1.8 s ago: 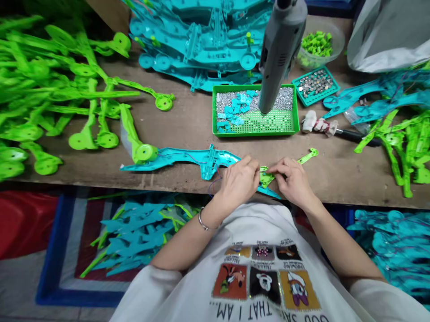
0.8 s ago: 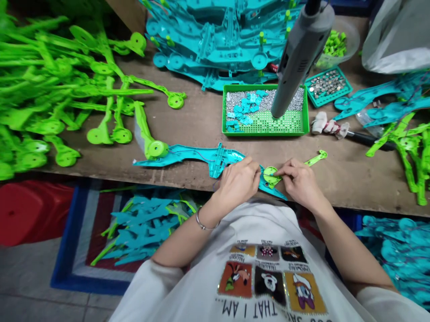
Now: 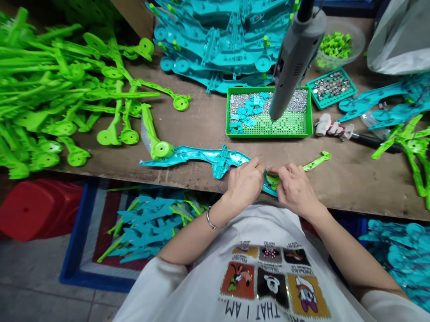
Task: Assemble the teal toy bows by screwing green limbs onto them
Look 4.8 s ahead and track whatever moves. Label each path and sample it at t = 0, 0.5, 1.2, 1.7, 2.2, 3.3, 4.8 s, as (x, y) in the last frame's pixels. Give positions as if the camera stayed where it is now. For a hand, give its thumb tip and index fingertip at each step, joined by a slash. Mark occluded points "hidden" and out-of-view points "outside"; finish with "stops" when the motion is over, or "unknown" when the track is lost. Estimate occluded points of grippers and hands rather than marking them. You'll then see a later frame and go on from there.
teal toy bow with green limbs: (222, 161) (220, 159) (221, 157) (214, 158) stops
translucent plastic blade insert: (369, 121) (369, 121) (369, 121) (369, 121) (369, 121) (365, 122) (306, 188)
left hand: (260, 171)/(260, 175) (252, 169)/(252, 171) (253, 164)/(254, 162) (253, 153)/(254, 153) (249, 159)/(251, 163) (236, 175)/(239, 172) (288, 207)/(298, 204)
right hand: (281, 182)/(269, 174) (270, 183)/(261, 175) (270, 184)/(259, 174) (260, 181)/(253, 174) (390, 134)/(379, 129) (376, 125)/(386, 124) (309, 191)/(304, 180)

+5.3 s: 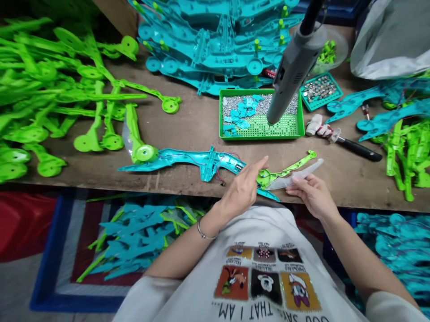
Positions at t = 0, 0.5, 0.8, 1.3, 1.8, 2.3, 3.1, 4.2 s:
green limb cover with round end: hidden hidden hidden hidden hidden outside hidden (291, 167)
left hand: (255, 178)/(270, 157) (272, 183)/(283, 169) (276, 188)/(281, 176) (275, 188)/(283, 176) (275, 187)/(283, 176) (275, 189)/(285, 173) (275, 187)/(277, 161) (280, 185)/(283, 168)
right hand: (292, 178)/(292, 176) (285, 176)/(289, 176) (303, 157)/(305, 167) (302, 153)/(312, 160) (360, 167)/(358, 157) outside unknown

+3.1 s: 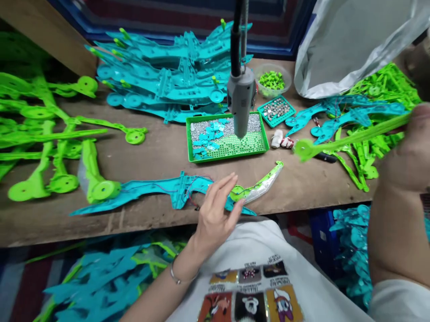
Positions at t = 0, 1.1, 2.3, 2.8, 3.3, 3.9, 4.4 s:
translucent plastic blade insert: (263, 186) (264, 189) (268, 189) (266, 190) (264, 186) (259, 184) (247, 184)
green limb cover with round end: hidden (263, 181) (268, 180) (266, 182) (264, 180) (258, 178) (247, 179)
left hand: (244, 204)/(239, 180) (254, 200)/(255, 183) (251, 198)/(248, 170) (242, 201)/(241, 194) (237, 193)/(238, 192) (235, 194)/(235, 190) (226, 186)/(228, 183)

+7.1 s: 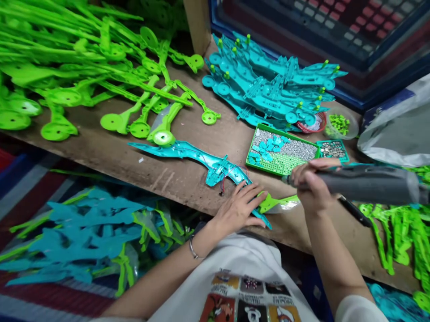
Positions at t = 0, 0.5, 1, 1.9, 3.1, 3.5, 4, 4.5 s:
gray electric screwdriver: (359, 184) (329, 155) (337, 158) hidden (408, 196) (393, 199) (366, 190) (354, 175)
left hand: (265, 228)/(268, 195) (266, 226)/(268, 193) (274, 234)/(278, 201) (273, 232)/(278, 201) (273, 229)/(279, 201) (273, 228)/(280, 201) (274, 228)/(280, 201) (256, 224)/(263, 204)
right hand: (302, 177)/(303, 174) (292, 154)/(296, 151) (298, 155)/(301, 150) unknown

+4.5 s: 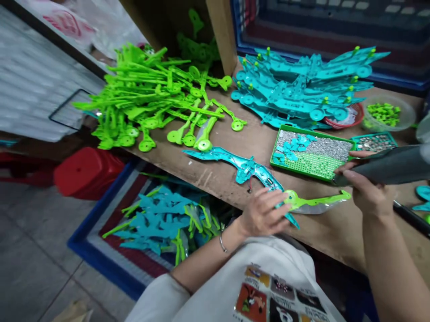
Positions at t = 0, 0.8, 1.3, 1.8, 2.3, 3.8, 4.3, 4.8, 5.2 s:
teal toy bow with green limbs: (246, 169) (270, 192) (273, 197) (271, 195) (273, 195) (277, 196) (275, 195) (275, 192) (275, 192)
translucent plastic blade insert: (320, 208) (348, 225) (363, 220) (357, 222) (358, 221) (360, 221) (361, 221) (364, 218) (364, 218)
green limb cover with round end: (318, 201) (344, 218) (361, 211) (355, 214) (355, 214) (358, 213) (360, 213) stops
gray electric screwdriver: (393, 167) (379, 156) (372, 155) stops
left hand: (282, 220)/(287, 200) (272, 213)/(276, 203) (287, 196)/(291, 198) (283, 199)/(281, 200) (278, 197)/(276, 197) (280, 194)/(284, 193) (285, 199)/(284, 183) (284, 196)/(285, 197) (284, 197)/(284, 197)
right hand: (344, 172)/(353, 164) (334, 178)/(372, 157) (315, 223)/(312, 216) (279, 220)/(284, 214) (288, 213)/(293, 203) (295, 193)/(288, 191) (289, 196)/(284, 192) (300, 199)/(292, 195) (297, 200)/(291, 197)

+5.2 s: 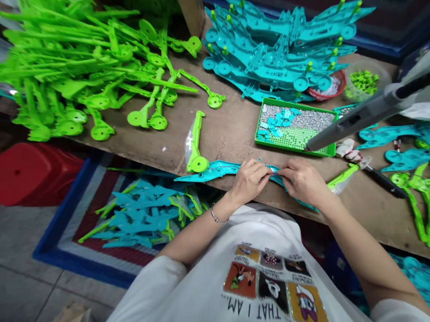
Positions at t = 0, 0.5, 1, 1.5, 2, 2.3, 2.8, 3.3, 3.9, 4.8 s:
translucent plastic blade insert: (343, 184) (341, 185) (338, 185) (337, 183) (334, 182) (334, 182) (335, 182) (340, 179) (341, 182) (342, 183)
green limb cover with round end: (341, 178) (339, 179) (336, 179) (335, 178) (332, 176) (332, 176) (333, 176) (336, 175) (339, 176) (341, 178)
left hand: (270, 174)/(271, 175) (267, 173)/(270, 174) (263, 186)/(272, 176) (266, 187)/(271, 175) (265, 186)/(270, 176) (265, 187)/(270, 176) (265, 186)/(270, 175) (267, 186)/(273, 174) (267, 186)/(270, 176) (268, 176)/(273, 174)
right hand: (283, 175)/(277, 174) (280, 169)/(276, 170) (280, 170)/(271, 167) (277, 168)/(271, 167) (276, 171)/(275, 170) (276, 171)/(273, 170) (276, 171)/(274, 172) (273, 161)/(279, 160) (273, 170)/(273, 163) (274, 169)/(274, 161)

